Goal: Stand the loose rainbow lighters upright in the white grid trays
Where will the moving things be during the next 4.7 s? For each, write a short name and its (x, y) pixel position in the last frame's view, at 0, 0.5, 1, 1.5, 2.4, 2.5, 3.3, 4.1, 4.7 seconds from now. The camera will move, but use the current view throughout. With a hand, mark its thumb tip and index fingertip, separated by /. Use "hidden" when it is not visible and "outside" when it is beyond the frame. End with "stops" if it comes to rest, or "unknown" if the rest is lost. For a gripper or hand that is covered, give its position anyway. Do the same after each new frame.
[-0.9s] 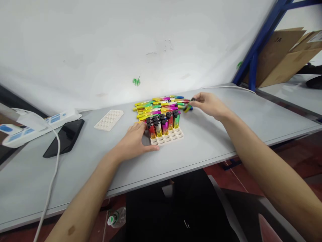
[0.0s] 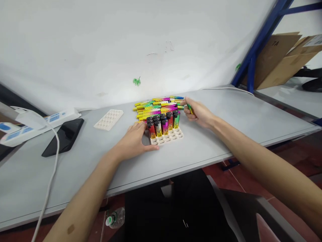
green and gold lighter: (190, 108) (193, 104) (193, 103) (192, 106) (173, 125) (173, 125) (168, 126) stops
blue and gold lighter: (186, 107) (186, 107) (186, 107) (186, 107) (186, 107) (186, 107) (187, 107) (192, 101) (188, 104)
left hand: (160, 146)/(151, 132) (160, 146)/(151, 132) (159, 146)/(150, 133) (159, 146)/(150, 133) (161, 147)/(153, 129) (161, 146)/(153, 129) (156, 149)/(150, 128) (145, 115)/(146, 111) (147, 119)/(150, 115)
right hand: (183, 98)/(183, 105) (192, 91)/(191, 106) (191, 93)/(193, 107) (190, 94)/(190, 107) (171, 127)/(172, 119) (172, 126)/(173, 118) (186, 107)/(188, 107) (188, 94)/(188, 98) (187, 94)/(183, 105)

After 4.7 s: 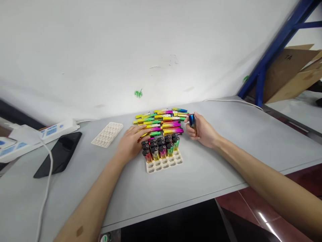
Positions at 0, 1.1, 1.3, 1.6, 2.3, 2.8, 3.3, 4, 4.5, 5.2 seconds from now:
blue and gold lighter: (192, 121) (191, 125) (191, 136) (184, 142) (177, 148) stops
green and gold lighter: hidden hidden hidden hidden (146, 125) (151, 120) (181, 113) (188, 113) (187, 116) (185, 115)
left hand: (148, 136)/(151, 131) (145, 135)/(149, 132) (144, 136)/(149, 131) (144, 137)/(149, 132) (141, 130)/(143, 127) (145, 128)/(147, 124) (144, 139)/(151, 132) (144, 134)/(144, 133) (143, 137)/(146, 133) (144, 131)/(144, 131)
right hand: (191, 111)/(187, 123) (192, 115)/(188, 125) (190, 132)/(190, 135) (186, 142)/(185, 138) (181, 153)/(183, 143) (163, 123)/(163, 120) (183, 100)/(181, 108) (188, 102)/(185, 118) (185, 108)/(187, 122) (187, 105)/(180, 116)

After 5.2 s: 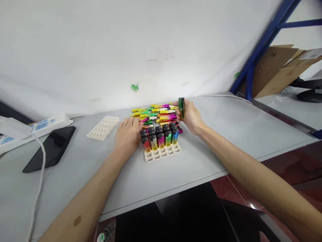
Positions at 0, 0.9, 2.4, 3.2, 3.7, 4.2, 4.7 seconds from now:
green and gold lighter: (182, 108) (146, 150) stops
magenta and gold lighter: (143, 123) (135, 115) (185, 102) (186, 109) (185, 110) (180, 106) (165, 141)
left hand: (142, 124)/(141, 124) (133, 122)/(135, 114) (138, 134)/(144, 128) (141, 137)/(145, 132) (138, 135)/(146, 132) (138, 135)/(143, 132) (139, 137)/(143, 135)
right hand: (183, 96)/(176, 108) (145, 153)/(147, 150) (181, 100)/(180, 105) (184, 101)/(188, 112) (183, 101)/(186, 113) (178, 103)/(176, 105) (164, 144)/(165, 129)

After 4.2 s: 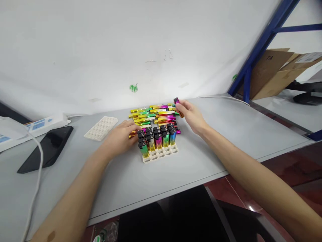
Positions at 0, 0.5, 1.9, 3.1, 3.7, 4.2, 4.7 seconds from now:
magenta and gold lighter: (179, 107) (162, 142) (152, 147) stops
red and gold lighter: (133, 134) (134, 136) (139, 120) (184, 111) (188, 111) (188, 112) (183, 110)
magenta and gold lighter: hidden hidden hidden (133, 134) (134, 125) stops
left hand: (136, 135)/(141, 132) (137, 138)/(141, 136) (137, 126)/(140, 121) (137, 137)/(137, 133) (135, 129)/(136, 126) (136, 128)/(137, 124) (135, 128)/(138, 119)
right hand: (176, 104)/(174, 106) (161, 145)/(162, 129) (148, 112)/(148, 111) (183, 99)/(179, 111) (186, 103)/(188, 113) (185, 105)/(187, 113) (181, 103)/(180, 108)

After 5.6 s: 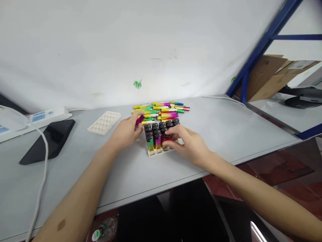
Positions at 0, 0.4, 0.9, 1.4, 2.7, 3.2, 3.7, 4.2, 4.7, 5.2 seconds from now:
magenta and gold lighter: (139, 120) (141, 121) (146, 113) (181, 97) (187, 110) (188, 110) (193, 121) (171, 138) stops
magenta and gold lighter: hidden hidden hidden hidden hidden hidden hidden (149, 115) (158, 109) (184, 99)
left hand: (141, 124)/(143, 116) (143, 125)/(144, 119) (146, 120)/(146, 115) (142, 127)/(146, 121) (154, 121)/(160, 119) (147, 126)/(152, 128) (149, 126)/(153, 127) (141, 115)/(143, 116) (146, 111)/(148, 115) (146, 123)/(144, 125)
right hand: (164, 143)/(166, 135) (164, 141)/(165, 136) (156, 110)/(156, 110) (181, 89)/(181, 93) (186, 101)/(186, 111) (189, 102)/(186, 111) (193, 116)/(193, 115) (172, 140)/(174, 134) (174, 107)/(174, 107) (183, 87)/(182, 93)

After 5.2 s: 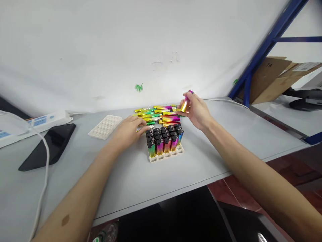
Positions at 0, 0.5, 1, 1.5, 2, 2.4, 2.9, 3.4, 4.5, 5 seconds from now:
magenta and gold lighter: (186, 102) (187, 114) (187, 115) (188, 114) (184, 116) (185, 135) (181, 140) stops
silver and gold lighter: hidden (140, 130) (141, 126) (142, 125) (140, 122) (141, 124) (142, 125) (153, 119) (187, 111) (188, 113)
left hand: (148, 127)/(145, 129) (141, 133)/(144, 131) (141, 131)/(146, 126) (142, 129)/(146, 124) (142, 126)/(139, 120) (144, 127)/(143, 123) (145, 127)/(147, 124) (155, 123)/(155, 118) (154, 131)/(159, 130) (143, 133)/(146, 133)
right hand: (186, 91)/(185, 97) (188, 100)/(185, 114) (185, 108)/(187, 116) (186, 108)/(187, 117) (182, 110)/(183, 115) (189, 131)/(187, 124) (186, 144)/(187, 132) (171, 117)/(170, 119) (185, 104)/(187, 116) (187, 105)/(189, 117)

